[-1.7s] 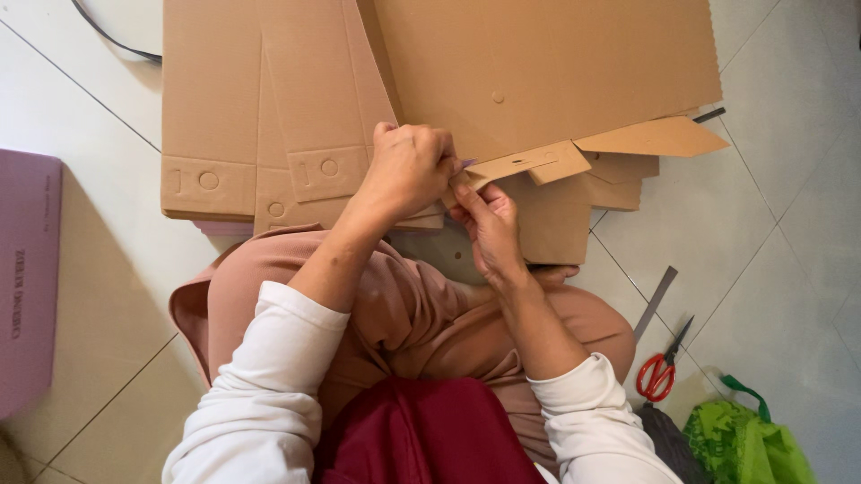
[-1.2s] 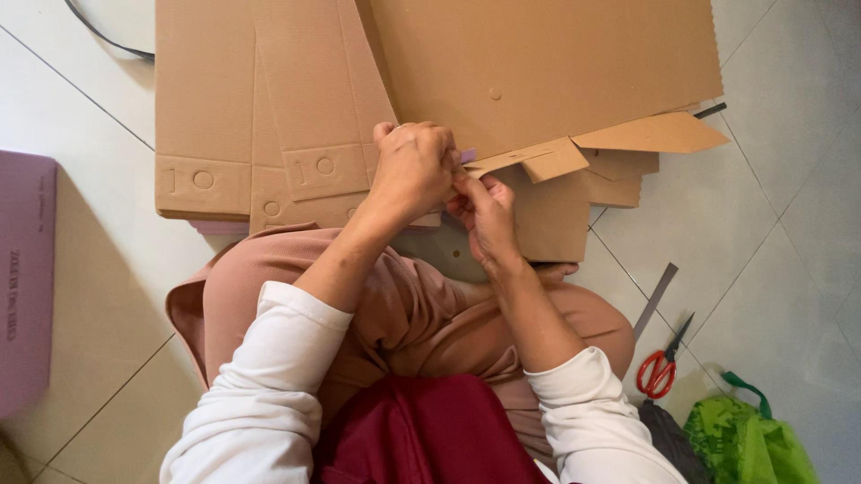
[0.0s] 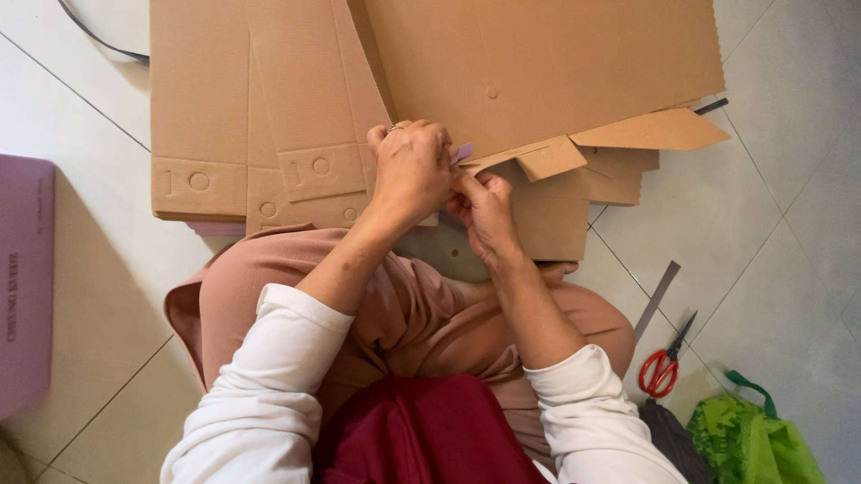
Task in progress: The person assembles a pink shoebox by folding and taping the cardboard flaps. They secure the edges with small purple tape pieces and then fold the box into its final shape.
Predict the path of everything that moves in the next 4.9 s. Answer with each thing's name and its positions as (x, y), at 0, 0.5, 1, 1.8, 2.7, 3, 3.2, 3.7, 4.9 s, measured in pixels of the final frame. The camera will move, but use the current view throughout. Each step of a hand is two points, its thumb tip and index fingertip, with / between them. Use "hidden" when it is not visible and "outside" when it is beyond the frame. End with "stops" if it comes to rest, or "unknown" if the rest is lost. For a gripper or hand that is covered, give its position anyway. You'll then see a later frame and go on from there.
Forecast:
left hand: (447, 151)/(443, 155) (447, 148)/(446, 153) (451, 172)/(457, 157) (447, 159)/(456, 150) (440, 163)/(458, 144) (449, 181)/(460, 148) (437, 192)/(461, 154) (440, 178)/(468, 156) (450, 177)/(459, 179)
right hand: (456, 174)/(456, 182) (454, 170)/(453, 177) (455, 175)/(457, 178) (453, 167)/(449, 171) (449, 171)/(448, 174) (451, 172)/(452, 177) (450, 170)/(449, 173) (490, 143)/(486, 135) (473, 168)/(470, 161)

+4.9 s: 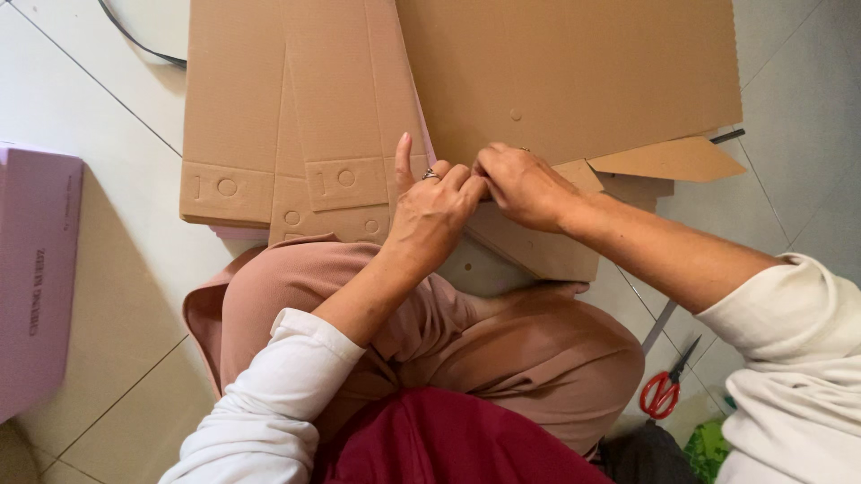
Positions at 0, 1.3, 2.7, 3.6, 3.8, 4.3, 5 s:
pink cardboard shoebox with brown interior: (552, 83) (553, 84) (557, 86) (562, 91) (564, 92) (546, 75) (534, 67)
left hand: (463, 188)/(472, 190) (462, 183)/(463, 183) (442, 166)/(451, 170) (457, 166)/(465, 167) (457, 167)/(462, 169) (466, 177)/(481, 160) (469, 169)/(463, 164)
right hand: (486, 179)/(483, 173) (493, 188)/(487, 180) (526, 158)/(536, 148) (504, 227)/(501, 214) (555, 182)/(562, 163) (507, 155)/(518, 159) (478, 164)/(471, 167)

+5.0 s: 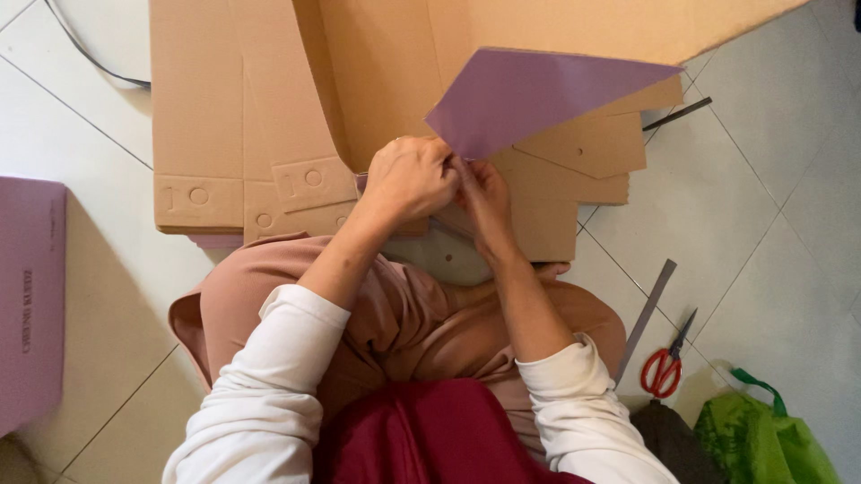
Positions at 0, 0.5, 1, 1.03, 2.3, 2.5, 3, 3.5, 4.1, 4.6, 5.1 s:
pink cardboard shoebox with brown interior: (504, 60) (495, 57) (479, 62) (478, 63) (452, 80) (452, 85) (453, 87) (451, 87) (454, 88) stops
left hand: (450, 166)/(445, 163) (453, 153)/(447, 154) (446, 147)/(443, 148) (445, 147)/(442, 147) (443, 156)/(432, 162) (444, 156)/(431, 164) (444, 157)/(435, 167) (442, 167)/(442, 166) (442, 162)/(437, 161) (433, 170)/(433, 167) (432, 175)/(436, 173)
right hand: (461, 162)/(456, 166) (456, 170)/(443, 170) (453, 179)/(442, 178) (453, 180)/(443, 179) (470, 186)/(468, 182) (465, 198)/(468, 181) (476, 196)/(457, 189) (466, 185)/(462, 174) (446, 192)/(456, 175) (443, 196)/(453, 184) (443, 195)/(450, 185)

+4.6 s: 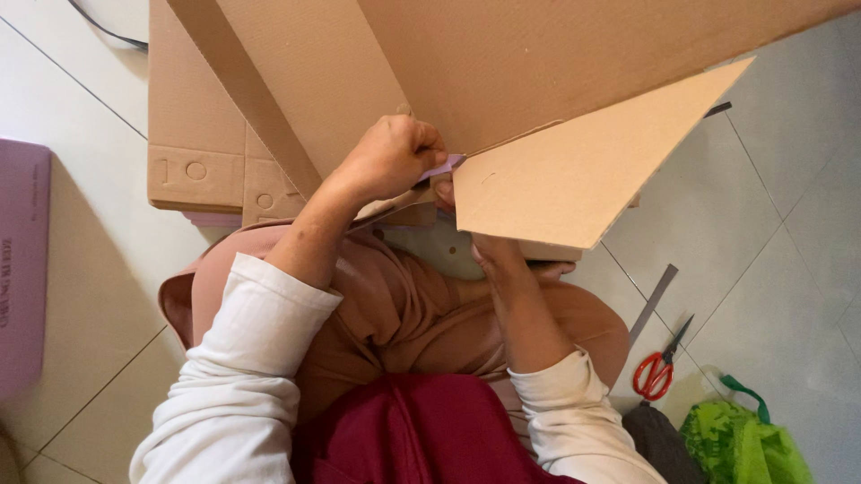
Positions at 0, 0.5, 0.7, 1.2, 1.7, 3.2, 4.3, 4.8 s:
pink cardboard shoebox with brown interior: (464, 74) (466, 81) (466, 80) (466, 79) (464, 69) (450, 85) (447, 85) (457, 84)
left hand: (438, 158)/(437, 155) (436, 163)/(440, 162) (435, 162)/(443, 158) (437, 168)/(443, 166) (437, 153)/(443, 146) (439, 171)/(440, 172) (447, 182)/(437, 176) (446, 183)/(457, 178)
right hand: (446, 186)/(457, 173) (445, 185)/(453, 174) (445, 182)/(455, 170) (447, 179)/(455, 167) (452, 179)/(464, 164) (466, 172)/(467, 166) (456, 186)/(453, 174) (464, 190)/(468, 183)

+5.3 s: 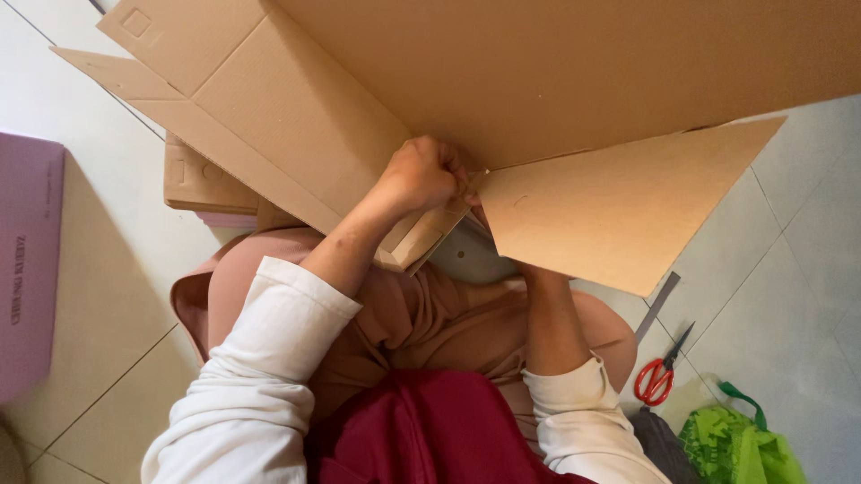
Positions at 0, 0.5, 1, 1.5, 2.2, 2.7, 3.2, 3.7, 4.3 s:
pink cardboard shoebox with brown interior: (464, 94) (469, 94) (475, 104) (481, 98) (486, 92) (490, 86) (489, 87) (504, 86) (515, 70)
left hand: (452, 186)/(456, 182) (457, 187)/(462, 180) (460, 186)/(462, 185) (476, 181)/(458, 184) (452, 179)/(462, 162) (459, 199)/(460, 197) (465, 193)/(460, 190) (442, 184)/(446, 176) (442, 186)/(449, 176)
right hand: (481, 188)/(481, 176) (486, 176)/(473, 172) (482, 191)/(464, 186) (482, 187)/(465, 185) (485, 179)/(463, 179) (485, 176)/(467, 184) (488, 172)/(469, 186) (564, 182)/(555, 168) (503, 154)/(504, 158)

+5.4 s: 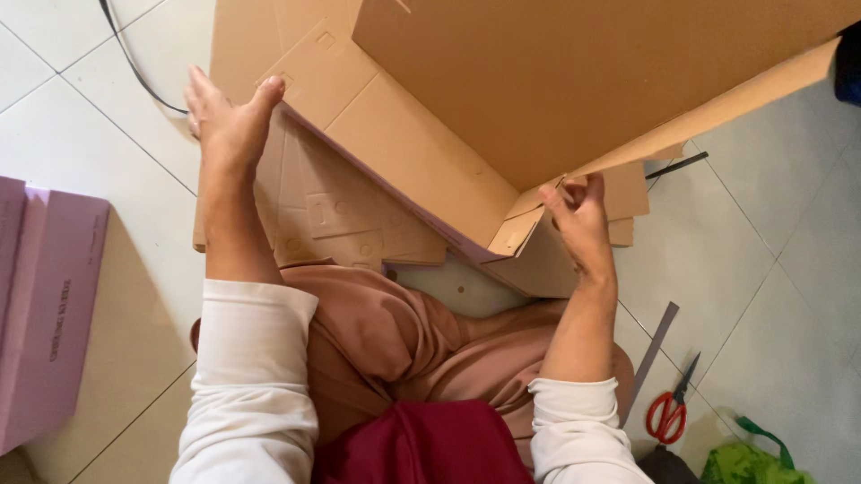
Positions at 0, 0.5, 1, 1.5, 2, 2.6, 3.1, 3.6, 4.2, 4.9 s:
pink cardboard shoebox with brown interior: (518, 108) (515, 99) (514, 108) (502, 87) (480, 89) (504, 130) (554, 162) (420, 117) (420, 111) (495, 133)
left hand: (282, 86)/(200, 62) (313, 68)/(273, 53) (421, 144)/(334, 47) (463, 186)/(479, 137) (303, 147)/(323, 118) (352, 158)/(350, 156) (470, 219)/(379, 102) (425, 203)/(422, 181) (398, 178)/(398, 171) (425, 248)/(448, 238)
right hand: (545, 189)/(579, 165) (527, 211)/(540, 182) (483, 190)/(503, 191) (452, 231)/(478, 182) (652, 202)/(627, 174) (603, 267)/(579, 217) (560, 248)/(552, 241) (393, 236)/(418, 173) (448, 257)/(424, 211) (472, 228)/(457, 217)

